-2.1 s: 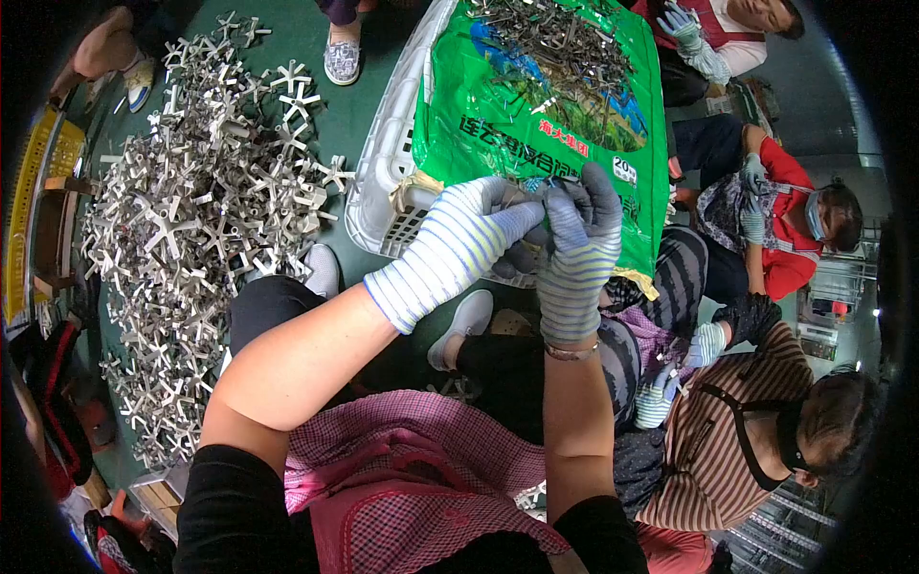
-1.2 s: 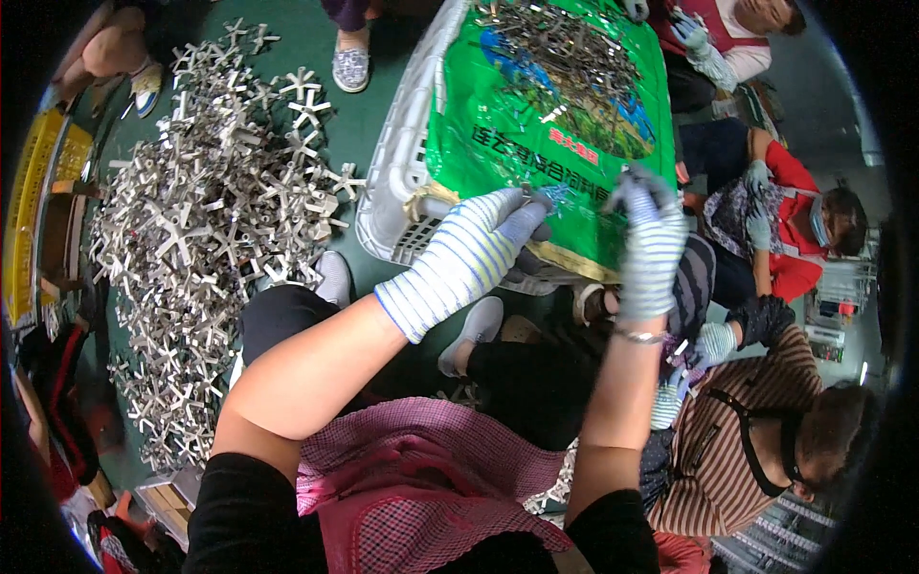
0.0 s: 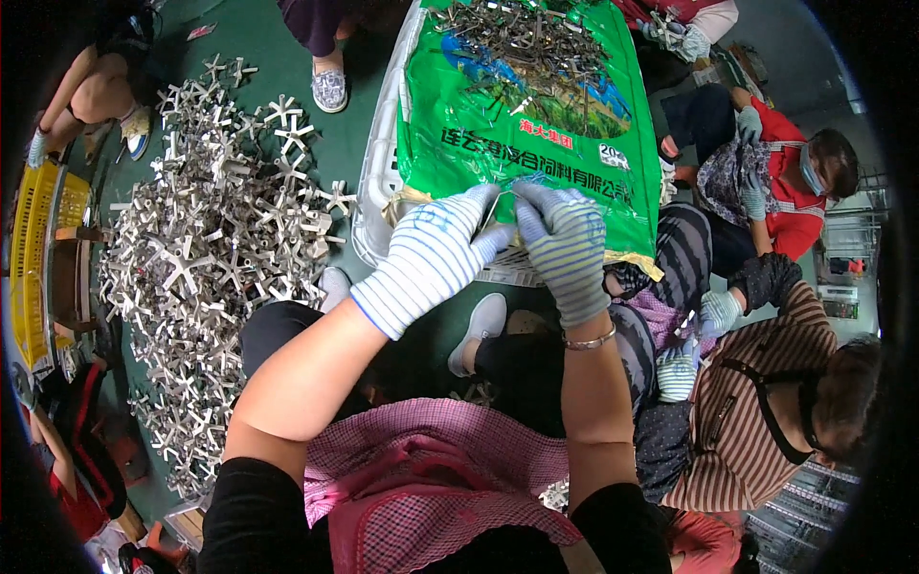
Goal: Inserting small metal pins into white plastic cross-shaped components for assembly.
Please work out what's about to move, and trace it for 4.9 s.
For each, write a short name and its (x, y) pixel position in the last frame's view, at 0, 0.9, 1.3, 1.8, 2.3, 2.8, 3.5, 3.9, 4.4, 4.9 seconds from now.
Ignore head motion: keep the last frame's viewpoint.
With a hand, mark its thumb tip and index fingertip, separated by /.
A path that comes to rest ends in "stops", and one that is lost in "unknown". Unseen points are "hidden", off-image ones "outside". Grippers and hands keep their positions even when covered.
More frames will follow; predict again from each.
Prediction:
grey metal strip: (497, 205) (497, 182) (498, 183) (502, 194) (489, 200) (500, 187) (524, 207) (528, 211) (634, 157) hidden
left hand: (512, 227)/(493, 189) (497, 192)/(492, 197) (499, 192)/(493, 198) (504, 189)/(502, 201) (488, 188)/(487, 196) (501, 190)/(498, 208) (502, 213)/(487, 206) (518, 222)/(514, 207) (490, 189)/(492, 200) (479, 192)/(485, 186)
right hand: (523, 205)/(524, 192) (566, 191)/(570, 176) (558, 176)/(561, 160) (522, 191)/(525, 175) (502, 211)/(501, 198) (557, 184)/(551, 176) (519, 204)/(533, 167) (528, 199)/(541, 176) (633, 155)/(633, 146) (561, 185)/(560, 175)

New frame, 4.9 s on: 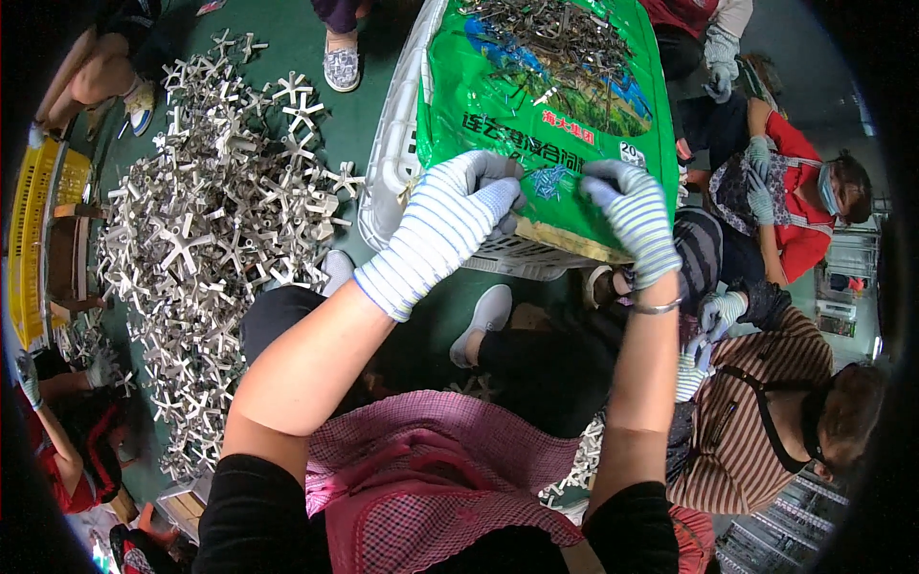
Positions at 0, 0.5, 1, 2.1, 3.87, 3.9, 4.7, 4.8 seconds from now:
bunch of grey metal strips: hidden hidden hidden hidden hidden hidden (624, 97) (606, 120)
left hand: (513, 185)/(518, 179) (518, 187)/(522, 180) (515, 171)/(520, 171) (540, 219)/(535, 204) (546, 255)/(548, 240) (545, 253)/(547, 239) (545, 175)/(540, 154) (539, 147)/(533, 124)
right hand: (590, 185)/(589, 175) (564, 199)/(565, 182) (606, 194)/(606, 174) (548, 211)/(566, 180) (614, 116)/(618, 101) (602, 114)/(608, 99) (616, 103)/(619, 93) (599, 125)/(601, 111)

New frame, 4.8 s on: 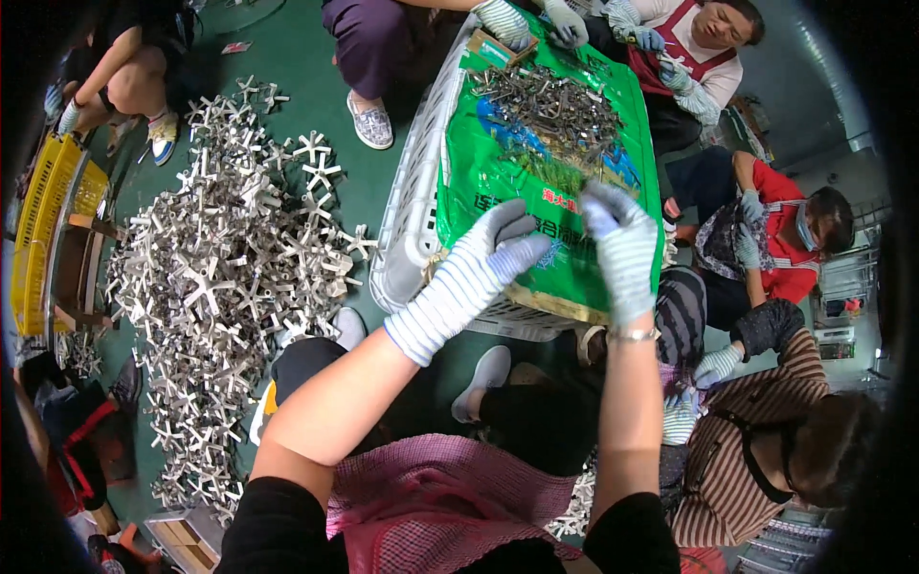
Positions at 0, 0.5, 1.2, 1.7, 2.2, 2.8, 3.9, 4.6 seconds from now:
bunch of grey metal strips: (592, 198) (504, 283) (509, 278) (514, 270) (507, 249) (498, 242) (507, 254) hidden
left hand: (535, 231)/(530, 207) (513, 233)/(528, 228) (521, 254)/(538, 238) (539, 281)/(526, 253) (521, 254)/(518, 245) (514, 252)/(508, 236) (521, 268)/(514, 252) (517, 281)/(522, 259)
right hand: (585, 204)/(588, 189) (549, 289)/(556, 254) (559, 278)/(559, 263) (564, 279)/(570, 269) (582, 243)/(586, 228) (572, 249)/(586, 223) (539, 245)/(538, 229) (608, 360)/(608, 346)

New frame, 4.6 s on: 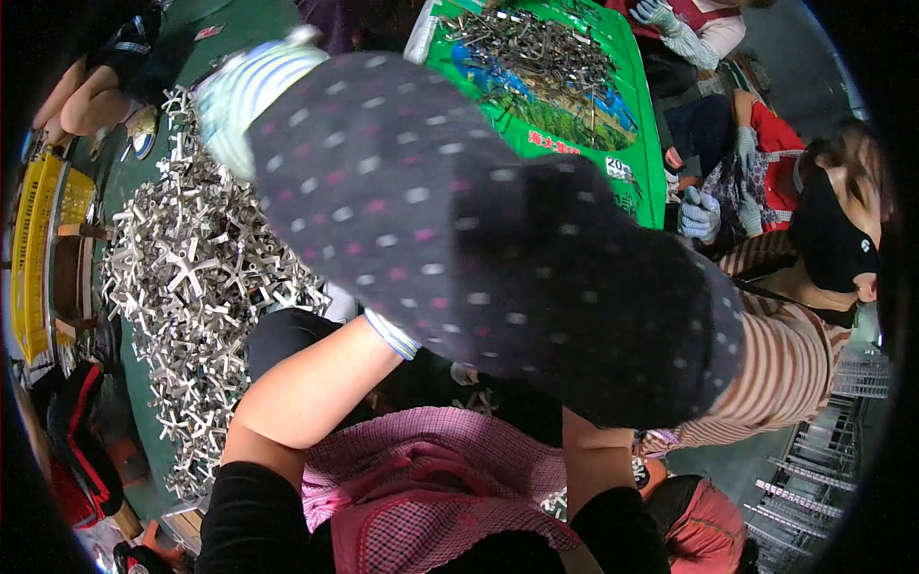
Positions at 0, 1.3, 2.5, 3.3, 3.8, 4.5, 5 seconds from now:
bunch of grey metal strips: hidden (492, 270) (496, 258) (500, 244) (475, 208) (480, 212) (494, 251)
left hand: (493, 229)/(499, 205) (521, 249)/(519, 248) (521, 282)/(525, 283) (505, 245)/(501, 232) (497, 215)/(497, 224) (502, 217)/(495, 234) (521, 240)/(514, 248)
right hand: (605, 314)/(604, 298) (543, 223)/(534, 198) (521, 242)/(510, 218) (536, 230)/(539, 216) (553, 223)/(556, 207) (558, 213)/(566, 192) (531, 223)/(539, 188)

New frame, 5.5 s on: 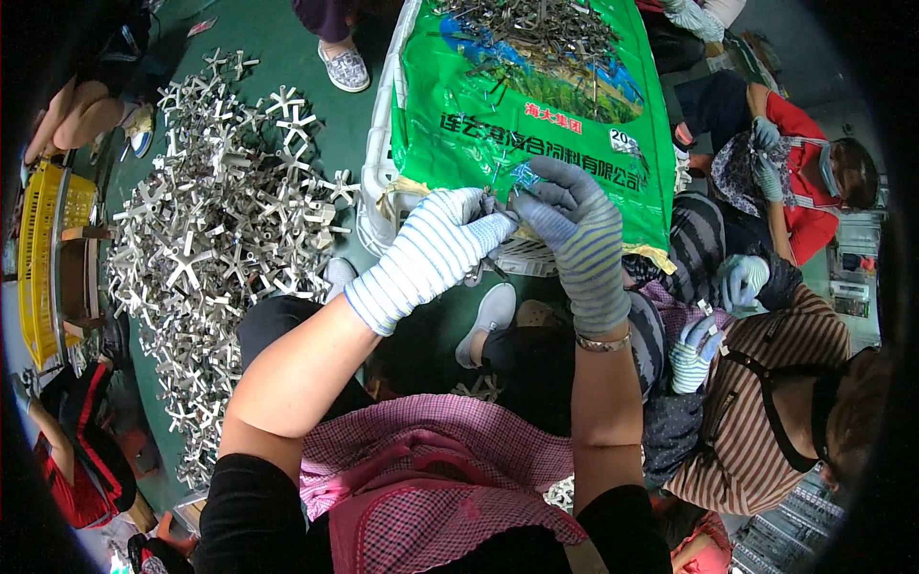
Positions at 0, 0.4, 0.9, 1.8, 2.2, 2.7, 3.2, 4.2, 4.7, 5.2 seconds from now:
bunch of grey metal strips: (491, 227) (495, 218) (484, 206) (497, 236) (495, 247) (470, 186) (477, 192) (467, 187) (478, 196) (489, 242)
grey metal strip: hidden hidden hidden (507, 220) (532, 193) (497, 159) (503, 169) (493, 166) (501, 177) (518, 198)
left hand: (511, 218)/(509, 226) (509, 227)/(505, 228) (513, 212)/(505, 235) (507, 197)/(523, 191) (509, 208)/(519, 208) (491, 177)/(492, 189) (499, 197)/(506, 208) (488, 187)/(492, 198) (495, 195)/(499, 206) (514, 212)/(509, 218)
right hand: (524, 205)/(533, 167) (524, 187)/(541, 158) (630, 183)/(628, 175) (521, 212)/(523, 198) (560, 197)/(566, 184) (556, 197)/(562, 183) (539, 180)/(548, 180) (542, 195)/(546, 187) (556, 190)/(564, 178) (531, 186)/(546, 161)

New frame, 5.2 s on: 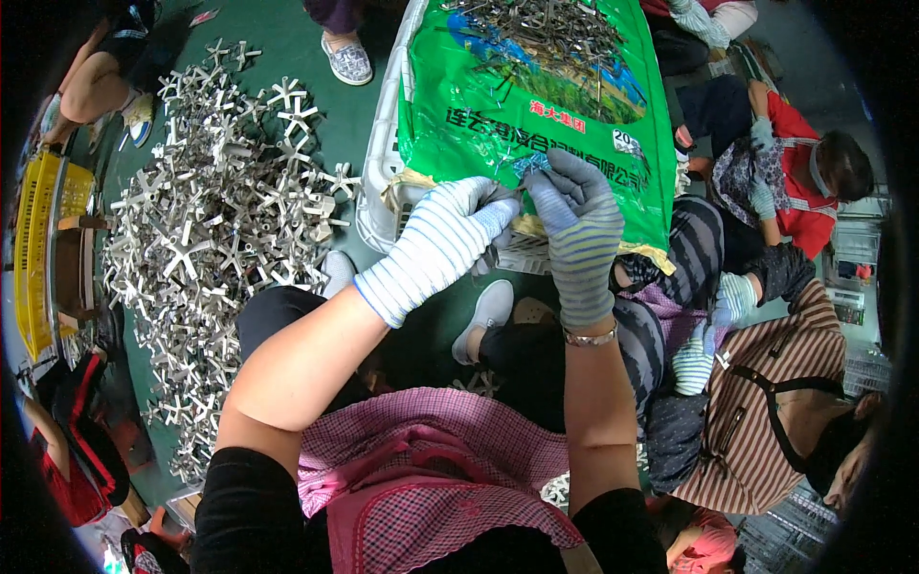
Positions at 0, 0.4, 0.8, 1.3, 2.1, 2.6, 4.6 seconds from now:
bunch of grey metal strips: (491, 237) (513, 222) (516, 223) (506, 212) (500, 235) (504, 229) (484, 194)
grey metal strip: (521, 194) (531, 198) (531, 203) (626, 193) hidden hidden hidden
left hand: (518, 207)/(512, 213) (514, 219)/(514, 202) (518, 230)/(521, 209) (524, 210)/(529, 217) (531, 220)/(533, 184) (517, 215)/(518, 199) (501, 181)/(502, 181)
right hand: (535, 182)/(550, 158) (544, 185)/(567, 163) (540, 182)/(553, 158) (636, 199)/(634, 185) (525, 213)/(521, 187) (534, 194)/(543, 170) (553, 183)/(565, 153)

